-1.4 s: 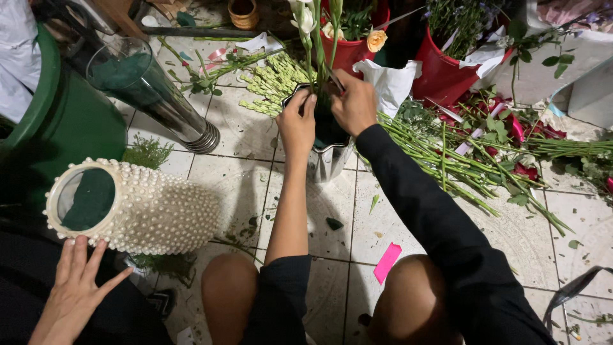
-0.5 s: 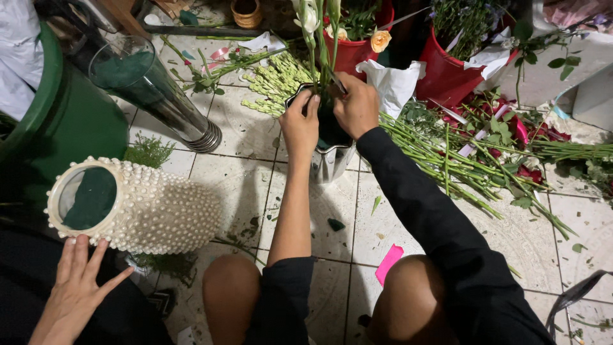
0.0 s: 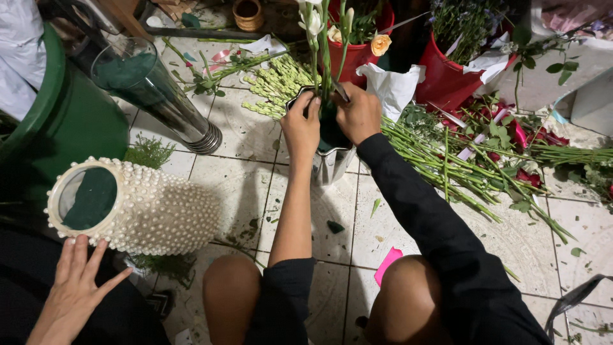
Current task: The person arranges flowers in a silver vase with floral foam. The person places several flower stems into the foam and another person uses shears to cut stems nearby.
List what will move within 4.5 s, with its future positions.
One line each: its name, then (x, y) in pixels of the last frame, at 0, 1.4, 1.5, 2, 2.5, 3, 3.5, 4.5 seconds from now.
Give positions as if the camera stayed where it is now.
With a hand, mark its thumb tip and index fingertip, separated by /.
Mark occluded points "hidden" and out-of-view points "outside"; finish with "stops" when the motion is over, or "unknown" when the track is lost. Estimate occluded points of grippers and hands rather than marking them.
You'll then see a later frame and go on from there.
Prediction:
red-handled shears: (342, 93) (342, 97) (341, 97) (339, 101) (409, 211) (411, 228) (426, 231) (465, 240)
white tuberose stem: (343, 48) (341, 58) (339, 58) (336, 62) hidden hidden hidden hidden
white tuberose stem: hidden hidden hidden hidden hidden (376, 163) (379, 171) (379, 189)
left hand: (317, 98)/(318, 92) (317, 100)/(317, 93) (317, 101)/(316, 93) (317, 103)/(318, 94) (316, 126)/(318, 119) (385, 169)/(387, 164) (389, 180)/(389, 180) (442, 192)/(445, 187)
right hand: (339, 98)/(337, 94) (336, 100)/(340, 100) (334, 98)/(340, 102) (336, 104)/(342, 104) (411, 183)/(416, 183) (406, 228)/(410, 226) (433, 285)/(439, 269) (495, 216)/(469, 210)

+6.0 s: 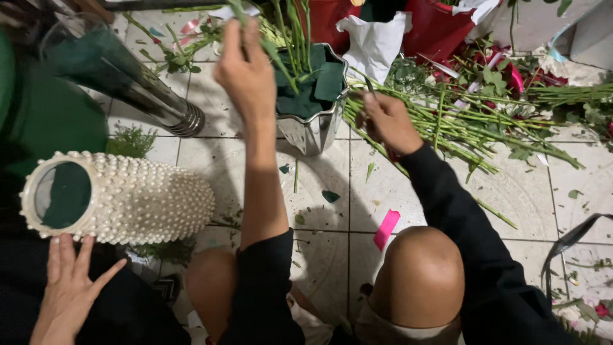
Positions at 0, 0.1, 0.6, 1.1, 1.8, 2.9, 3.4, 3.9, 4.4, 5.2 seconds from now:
red-handled shears: (375, 103) (365, 96) (347, 90) (351, 94) (351, 94) (351, 91) (359, 102) (366, 82) (367, 105) (393, 154)
white tuberose stem: (247, 24) (249, 16) (268, 6) (271, 13) (277, 20) (276, 22) (287, 30) stops
left hand: (247, 27)/(249, 23) (258, 28)/(260, 30) (292, 51)/(290, 43) (296, 58)/(294, 59) (296, 64)/(295, 65) (296, 76)/(294, 76) (274, 97)/(254, 95) (263, 82)/(259, 69) (272, 73)/(275, 57) (318, 114)/(323, 106)
right hand: (366, 98)/(349, 101) (351, 91)/(341, 88) (325, 86)/(323, 78) (331, 91)/(329, 85) (333, 93)/(330, 85) (331, 89)/(328, 83) (336, 48)/(336, 58) (355, 74)/(353, 91) (352, 93)/(353, 95) (398, 157)/(398, 151)

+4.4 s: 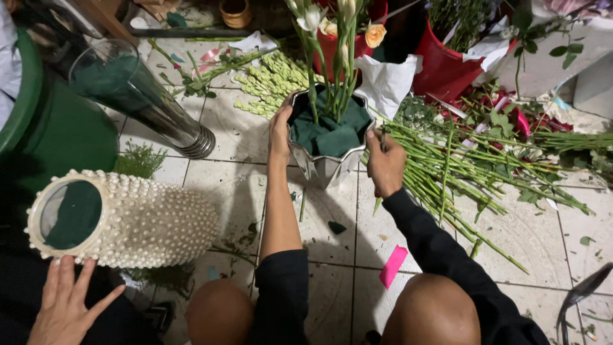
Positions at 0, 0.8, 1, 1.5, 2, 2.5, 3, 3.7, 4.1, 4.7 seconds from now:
red-handled shears: (382, 144) (401, 189) (410, 202) (424, 202) (435, 194) (445, 186) (495, 233) (512, 265) (510, 264) (464, 143)
white tuberose stem: hidden hidden hidden hidden hidden (404, 164) (441, 191) (458, 145) (520, 114) (479, 78)
left hand: (290, 108)/(294, 92) (335, 151)/(340, 144) (387, 179)/(389, 175) (346, 163)/(340, 157) (346, 155)/(336, 147) (347, 158)/(337, 150) (404, 179)/(405, 175) (531, 220)/(531, 226) (527, 199)/(517, 203) (385, 130)/(388, 122)
right hand: (368, 132)/(368, 133) (407, 193)/(407, 186) (401, 196)/(401, 201) (412, 191)/(416, 199) (417, 168)/(421, 161) (408, 175)/(412, 173) (487, 243)/(490, 237) (556, 253)/(516, 237) (515, 258)/(504, 259) (434, 141)/(440, 143)

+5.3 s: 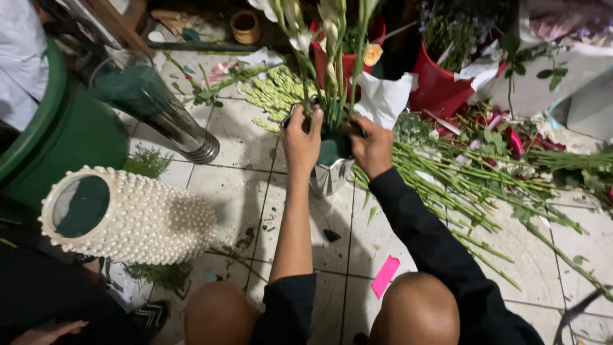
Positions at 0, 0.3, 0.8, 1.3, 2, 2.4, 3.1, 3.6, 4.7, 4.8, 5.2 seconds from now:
red-handled shears: (356, 130) (356, 133) (354, 139) (357, 130) (353, 136) (349, 138) (349, 137) (408, 168) (414, 196) (414, 192) (462, 189)
white tuberose stem: (360, 58) (358, 63) (362, 66) (357, 66) (360, 70) (353, 73) (348, 73) (350, 94) stops
right hand: (347, 127)/(346, 117) (342, 126)/(346, 133) (340, 131)/(344, 137) (341, 122)/(342, 118) (342, 130)/(340, 126) (336, 132)/(337, 131) (337, 134)/(340, 131) (398, 164)/(395, 153) (374, 187)/(378, 172) (379, 179)/(381, 172) (422, 174)/(427, 165)

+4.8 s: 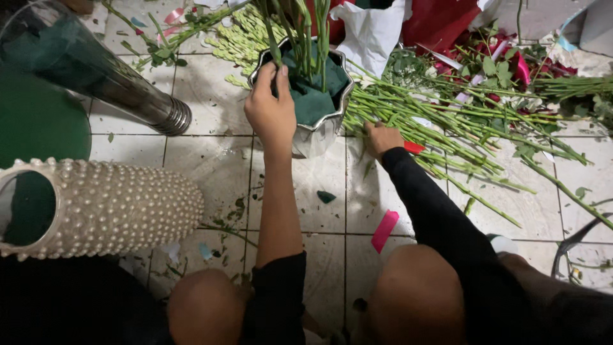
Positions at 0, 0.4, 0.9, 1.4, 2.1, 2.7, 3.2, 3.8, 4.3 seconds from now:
red-handled shears: (407, 145) (460, 136) (513, 176) (515, 233) (528, 190) (515, 245) (473, 120) (345, 45) (338, 55)
white tuberose stem: hidden (408, 100) (430, 73) (474, 81) (462, 112) (498, 49) (518, 50) outside outside
left hand: (282, 69)/(280, 68) (282, 68)/(279, 64) (355, 111)/(353, 106) (492, 118)/(496, 114) (521, 162)/(524, 166) (507, 134)/(499, 148) (452, 122)/(460, 127) (285, 52)/(282, 44) (286, 54)/(284, 43)
right hand: (368, 134)/(370, 126) (415, 124)/(421, 112) (503, 171)/(504, 169) (532, 210)/(528, 206) (550, 185)/(515, 183) (501, 239)/(529, 216) (436, 120)/(439, 127) (324, 43)/(327, 31) (324, 54)/(324, 58)

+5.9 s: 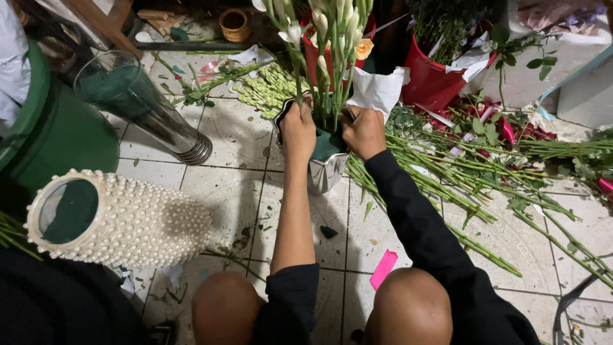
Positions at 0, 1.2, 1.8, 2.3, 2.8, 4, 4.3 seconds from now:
red-handled shears: (350, 114) hidden (422, 69) (429, 56) hidden (384, 209) (387, 211)
white tuberose stem: (351, 59) (346, 86) stops
left hand: (304, 105)/(310, 100) (246, 62)/(236, 28) (231, 95)/(217, 65) (220, 72)/(229, 52) (282, 79)/(231, 34) (308, 139)/(283, 101) (304, 126)/(341, 124)

